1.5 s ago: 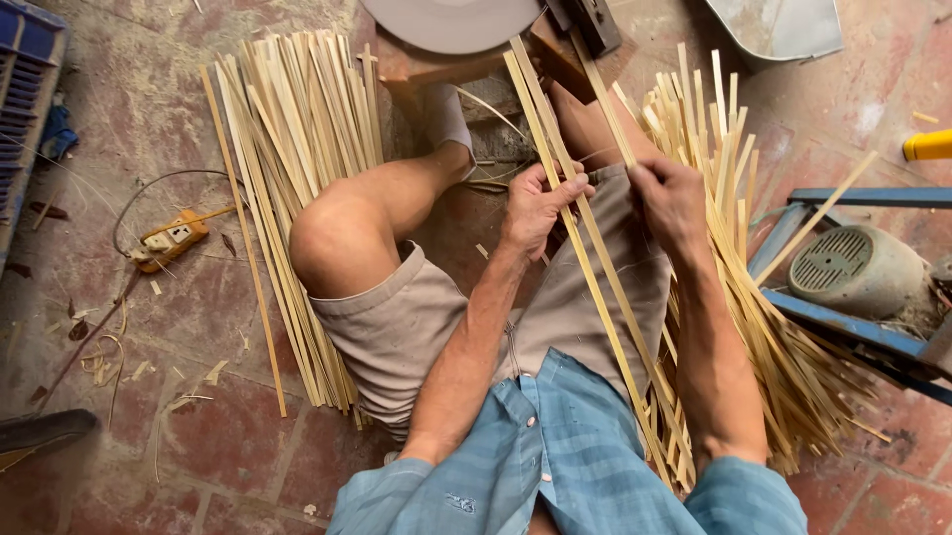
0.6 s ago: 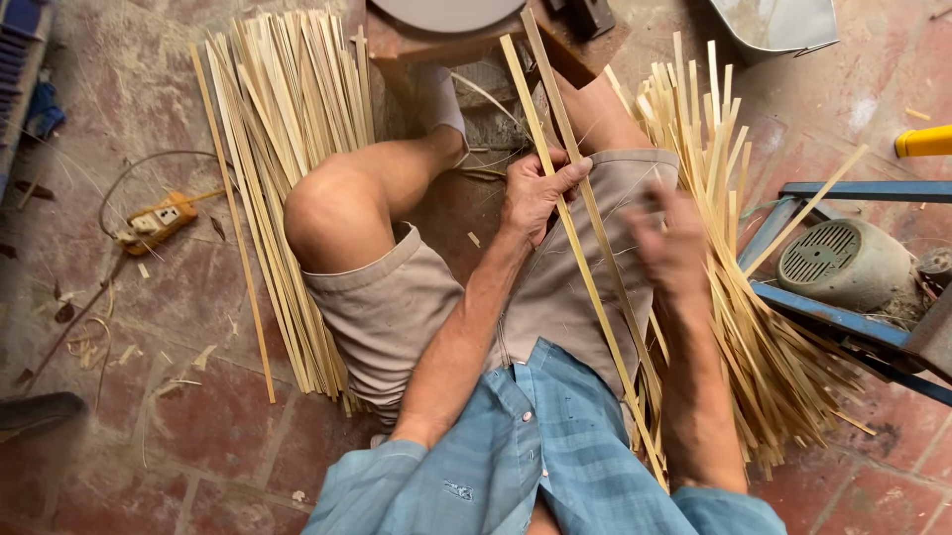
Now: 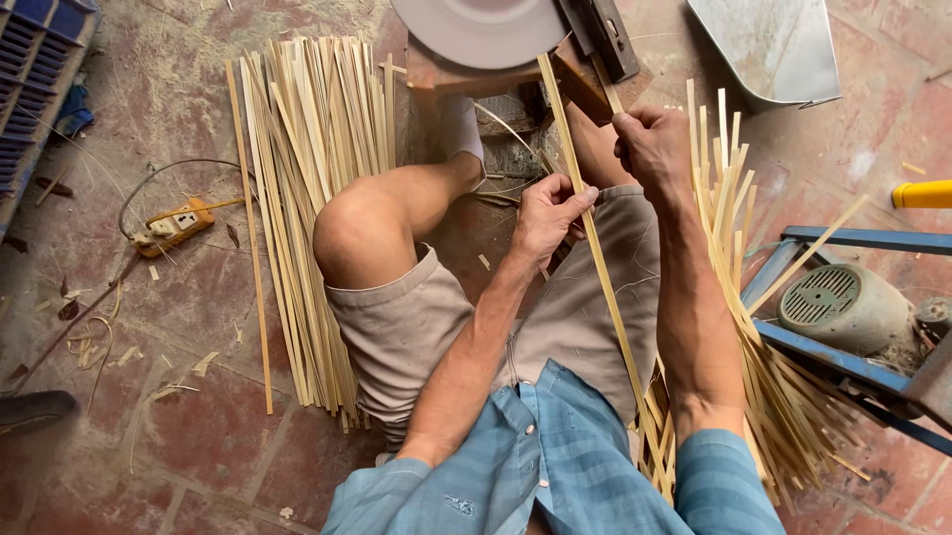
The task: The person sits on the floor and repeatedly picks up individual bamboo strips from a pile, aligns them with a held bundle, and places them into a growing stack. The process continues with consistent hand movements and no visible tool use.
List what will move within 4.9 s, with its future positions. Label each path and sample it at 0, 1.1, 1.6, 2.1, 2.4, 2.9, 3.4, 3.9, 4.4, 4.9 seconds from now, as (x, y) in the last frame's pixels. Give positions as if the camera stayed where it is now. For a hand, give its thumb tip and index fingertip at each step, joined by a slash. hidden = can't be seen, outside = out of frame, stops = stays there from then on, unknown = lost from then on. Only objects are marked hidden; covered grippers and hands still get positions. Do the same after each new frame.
bundle of bamboo strips: hidden hidden hidden (316, 257) (307, 265) (241, 351) (340, 236) (408, 119) (417, 109) (568, 246)
bamboo strip: (602, 270) (684, 167) (626, 88) (711, 219) (726, 260) hidden hidden hidden hidden hidden
left hand: (591, 188)/(589, 195) (426, 274)/(477, 228) (286, 256)/(241, 269) (329, 278)/(309, 279) (326, 278)/(291, 270) (270, 354)/(257, 329) (263, 121)/(299, 91) (476, 179)/(467, 124) (492, 216)/(500, 179) (439, 193)/(454, 137)
right hand: (619, 117)/(613, 128) (692, 206)/(684, 195) (636, 105)/(631, 126) (754, 255)/(751, 245) (730, 278)/(725, 285) (728, 235)/(733, 240) (378, 290)/(350, 236) (465, 257)/(456, 235) (455, 270)/(442, 250) (601, 319)/(577, 282)

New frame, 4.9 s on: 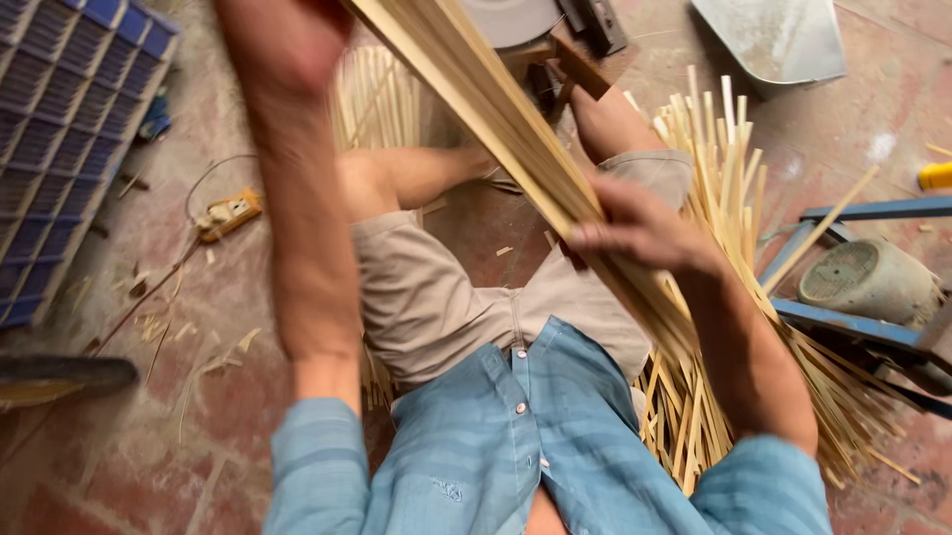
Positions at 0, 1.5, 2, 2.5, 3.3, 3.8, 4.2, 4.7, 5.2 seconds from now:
bundle of bamboo strips: (521, 149) (573, 201) (577, 195) (584, 208) (582, 212) (588, 211) stops
bamboo strip: hidden hidden (586, 113) (606, 71) hidden hidden hidden hidden hidden
bamboo strip: hidden hidden hidden hidden (609, 128) (608, 77) (658, 149) hidden hidden
bamboo strip: hidden hidden hidden hidden hidden hidden hidden (627, 139) (608, 75)
left hand: (387, 66)/(401, 25) (574, 141)/(572, 136) (584, 139)/(578, 138) (583, 151)/(584, 149) (588, 149)/(583, 148) (586, 158)/(584, 148) (586, 148)/(580, 141) (587, 153)/(583, 151) (590, 156)/(587, 149)
right hand: (568, 238)/(553, 213) (623, 99)/(613, 103) (608, 181)/(605, 174) (617, 88)/(608, 96) (624, 197)/(618, 200) (618, 92)/(610, 90) (686, 188)/(679, 191) (646, 193)/(638, 201) (612, 86)/(602, 96)

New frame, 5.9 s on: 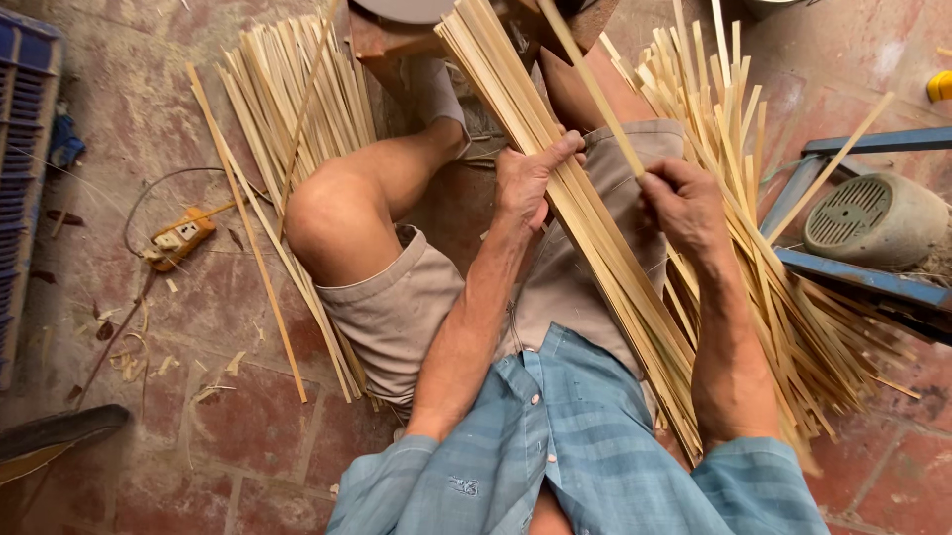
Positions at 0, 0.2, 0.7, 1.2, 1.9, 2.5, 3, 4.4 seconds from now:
bamboo strip: (607, 111) (620, 99) (615, 85) hidden hidden hidden hidden hidden
bamboo strip: hidden hidden (603, 199) (611, 120) (590, 37) hidden hidden hidden
bamboo strip: hidden hidden hidden hidden hidden (591, 104) (582, 43) hidden
right hand: (640, 178)/(633, 187) (647, 139)/(640, 135) (641, 109)/(635, 130) (624, 180)/(622, 165) (593, 60)/(601, 81) (623, 183)/(618, 180) (596, 62)/(589, 67) (598, 63)/(587, 59)

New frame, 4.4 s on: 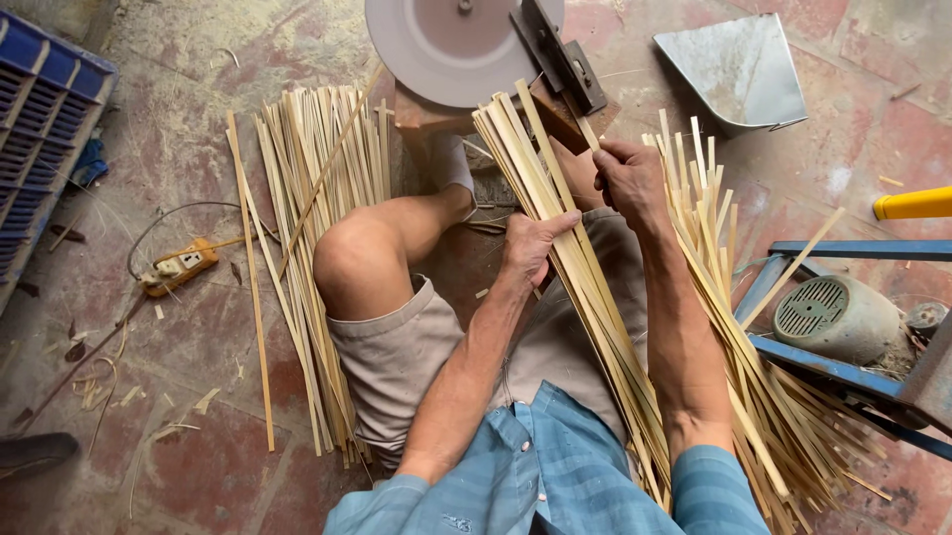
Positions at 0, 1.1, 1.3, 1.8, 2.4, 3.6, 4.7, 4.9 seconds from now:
bamboo strip: hidden (603, 148) (590, 129) (782, 411) hidden hidden hidden hidden
right hand: (598, 150)/(589, 147) (617, 178)/(612, 194) (601, 146)/(592, 154) (687, 260)/(696, 245) (616, 165)/(608, 169) (638, 208)/(631, 216) (623, 234)/(621, 235) (630, 216)/(635, 221)

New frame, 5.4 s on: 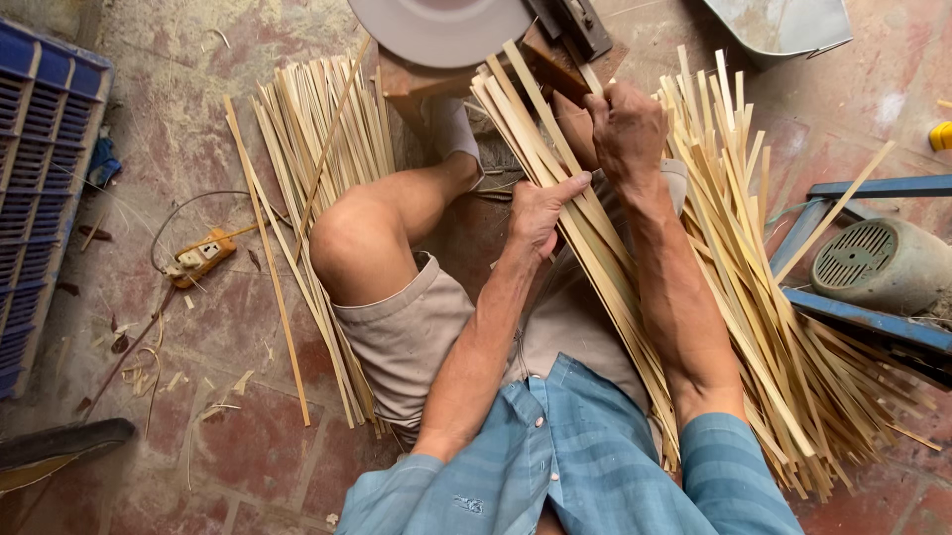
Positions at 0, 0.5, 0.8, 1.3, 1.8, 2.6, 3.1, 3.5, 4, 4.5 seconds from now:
bamboo strip: hidden (582, 141) (623, 134) (591, 75) hidden hidden hidden hidden hidden hidden
bamboo strip: hidden hidden (612, 235) (607, 204) (581, 162) (592, 79) hidden hidden hidden hidden
bamboo strip: hidden hidden hidden hidden hidden (607, 221) (583, 161) (610, 121) (606, 97) hidden
bamboo strip: hidden hidden hidden hidden hidden hidden hidden hidden (601, 220) (597, 147)
left hand: (585, 180)/(582, 173) (589, 173)/(584, 171) (572, 166)/(570, 171) (577, 166)/(573, 169) (587, 172)/(584, 177) (590, 181)/(586, 173) (587, 176)/(584, 173) (582, 172)/(581, 176) (587, 177)/(578, 176) (583, 170)/(583, 175)
right hand: (596, 94)/(606, 115) (616, 216)/(617, 212) (658, 187)/(657, 184) (600, 92)/(596, 102) (622, 214)/(627, 206) (599, 93)/(597, 109) (613, 219)/(612, 208) (622, 153)/(630, 161) (609, 122)/(624, 148) (625, 206)/(621, 204)

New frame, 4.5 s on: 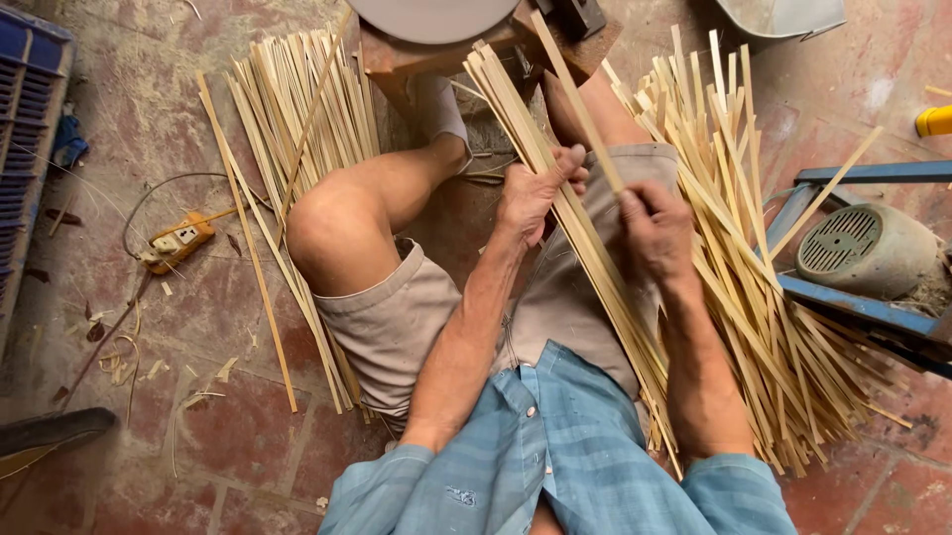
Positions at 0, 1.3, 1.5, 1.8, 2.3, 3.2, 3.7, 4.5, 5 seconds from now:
bamboo strip: hidden hidden (625, 136) (591, 63) (673, 158) hidden hidden hidden hidden
bamboo strip: hidden hidden hidden hidden (593, 204) (586, 63) hidden hidden hidden
bamboo strip: hidden hidden hidden hidden hidden hidden (596, 209) (582, 61) hidden
left hand: (575, 155)/(575, 160) (579, 161)/(575, 161) (575, 161)/(573, 162) (579, 167)/(575, 159) (572, 157)/(568, 157) (586, 172)/(584, 162) stops
right hand: (618, 193)/(614, 191) (606, 212)/(609, 200) (644, 187)/(650, 176) (592, 87)/(605, 108) (679, 177)/(694, 175) (599, 73)/(591, 79) (700, 199)/(729, 181) (595, 70)/(591, 83) (709, 176)/(715, 172)

